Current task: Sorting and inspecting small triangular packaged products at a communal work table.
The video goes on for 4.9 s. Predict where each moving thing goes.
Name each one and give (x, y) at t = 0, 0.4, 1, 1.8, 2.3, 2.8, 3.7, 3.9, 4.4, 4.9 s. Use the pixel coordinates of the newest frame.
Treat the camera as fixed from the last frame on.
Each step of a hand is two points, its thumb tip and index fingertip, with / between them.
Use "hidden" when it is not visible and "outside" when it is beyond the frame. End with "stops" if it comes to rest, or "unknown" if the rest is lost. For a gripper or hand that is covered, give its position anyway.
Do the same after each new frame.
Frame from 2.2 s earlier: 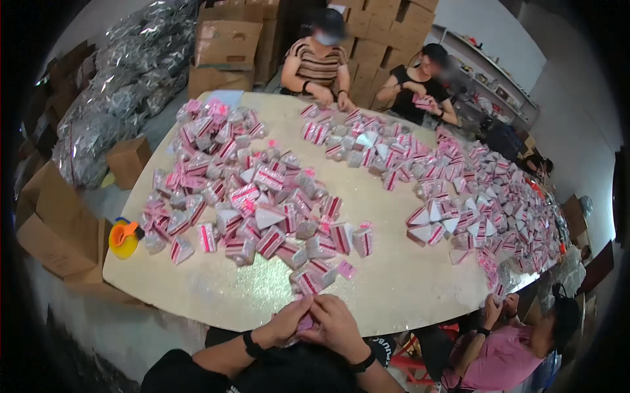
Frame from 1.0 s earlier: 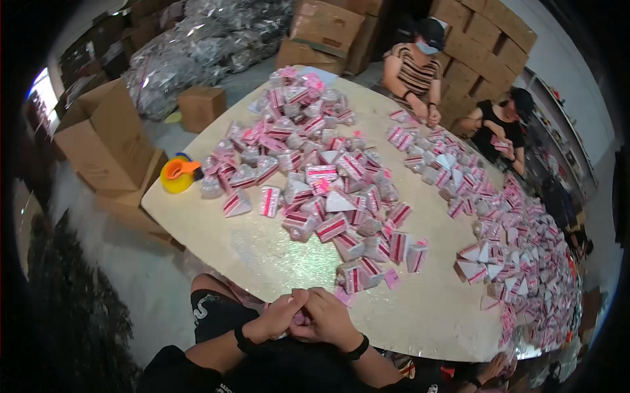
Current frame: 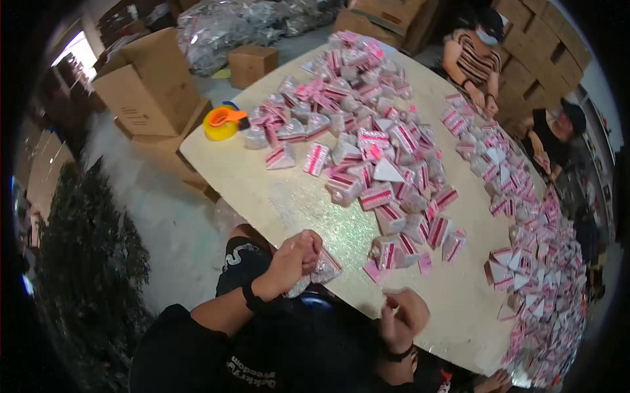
bunch of triangular cake-slice packages with pink tags: (315, 269) (346, 259) (372, 264) (371, 264) (362, 262) (365, 262) (363, 266) (362, 268) stops
lit cigarette: hidden hidden outside (410, 298) (423, 290) (422, 286) (415, 292) (405, 291) (412, 294) (412, 292)
left hand: (307, 231)/(318, 251) (342, 227)/(345, 238) (379, 233)/(379, 244) (376, 239)/(377, 251) (360, 224)/(372, 248) (371, 229)/(385, 242) (366, 238)/(378, 241) (363, 238)/(377, 240) (367, 241)/(376, 253) (366, 238)/(370, 255)
right hand: (377, 305)/(383, 295) outside outside (375, 313)/(415, 297) (391, 304)/(428, 290) (390, 301)/(427, 286) (385, 305)/(424, 290) (375, 304)/(413, 289) (379, 306)/(419, 292) (382, 306)/(419, 291)

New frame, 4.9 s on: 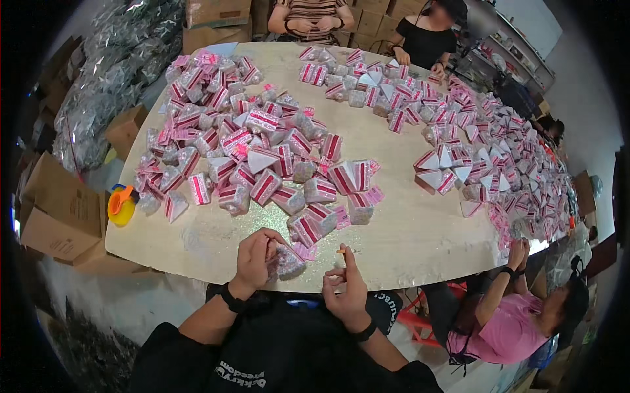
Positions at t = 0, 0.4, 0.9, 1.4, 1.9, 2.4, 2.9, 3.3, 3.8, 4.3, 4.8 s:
bunch of triangular cake-slice packages with pink tags: (285, 262) (287, 257) (284, 257) (282, 251) (281, 251) (265, 257) (265, 263) (263, 265) (232, 275) (248, 276) (259, 274)
lit cigarette: (345, 252) (350, 251) (350, 248) (362, 251) hidden hidden hidden (410, 265) (356, 254) (354, 263) (353, 264)
left hand: (266, 234)/(282, 244) (254, 229)/(280, 242) (243, 229)/(275, 239) (255, 223)/(271, 233) (256, 222)/(268, 236) (242, 236)/(254, 250) (236, 248)/(250, 258) (238, 255)/(253, 262) (207, 260)/(226, 269) (220, 260)/(238, 268) (228, 256)/(246, 265)
right hand: (328, 279)/(350, 247) (330, 278)/(355, 247) (329, 277)/(353, 245) (341, 276)/(365, 248) (404, 319)/(409, 314) (383, 339)/(382, 338) (384, 333)/(384, 336) (402, 278)/(404, 270) (350, 276)/(352, 259) (350, 280)/(352, 265) (349, 281)/(351, 265)

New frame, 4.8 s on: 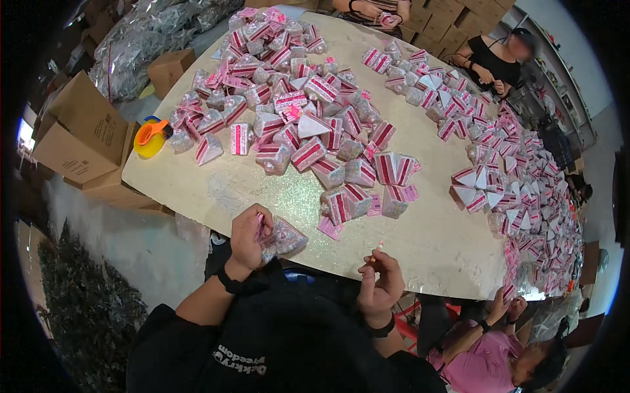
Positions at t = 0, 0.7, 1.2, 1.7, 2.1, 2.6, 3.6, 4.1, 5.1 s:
bunch of triangular cake-slice packages with pink tags: (282, 239) (290, 230) (278, 230) (277, 220) (274, 213) (274, 219) (293, 238) (295, 241) (300, 253)
lit cigarette: (376, 253) (395, 243) (375, 254) hidden hidden hidden hidden hidden hidden
triangular pink-striped cake-slice package: (338, 208) (338, 208) (338, 208) (338, 208) (338, 208) (335, 210) (319, 252) (314, 244) hidden
triangular pink-striped cake-slice package: (330, 197) (330, 197) (330, 197) (330, 197) (330, 197) (330, 197) (330, 197) (348, 203) (307, 283)
triangular pink-striped cake-slice package: (358, 200) (358, 200) (358, 200) (358, 200) (358, 200) (358, 200) (390, 197) (388, 204) (388, 204)
left hand: (255, 213)/(269, 226) (261, 205)/(281, 222) (256, 196)/(276, 218) (242, 182)/(267, 198) (229, 176)/(253, 192) (226, 182)/(262, 204) (305, 239)/(323, 228) (298, 227)/(296, 230) (329, 257)/(336, 212)
right hand: (368, 268)/(374, 253) (368, 272)/(394, 240) (338, 295)/(367, 259) outside/(369, 376) (323, 367)/(345, 339) (328, 240)/(346, 227) (369, 218)/(377, 206) (372, 220)/(379, 219) (317, 262)/(319, 229)

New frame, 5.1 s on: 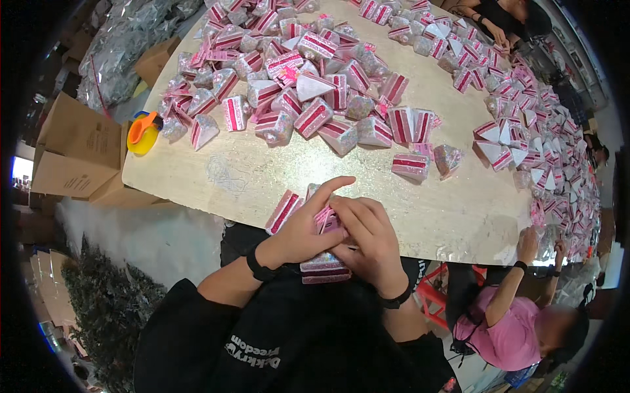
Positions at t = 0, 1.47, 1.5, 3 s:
bunch of triangular cake-slice packages with pink tags: (315, 234) (321, 226) (321, 225) (383, 210)
triangular pink-striped cake-slice package: (448, 160) (448, 195) (445, 199) hidden
left hand: (348, 235)/(352, 182) (340, 222)/(340, 209) (345, 227)/(344, 210) (368, 177)/(367, 160)
right hand: (336, 241)/(334, 204) (433, 198)/(449, 189) (427, 204)/(445, 193) outside

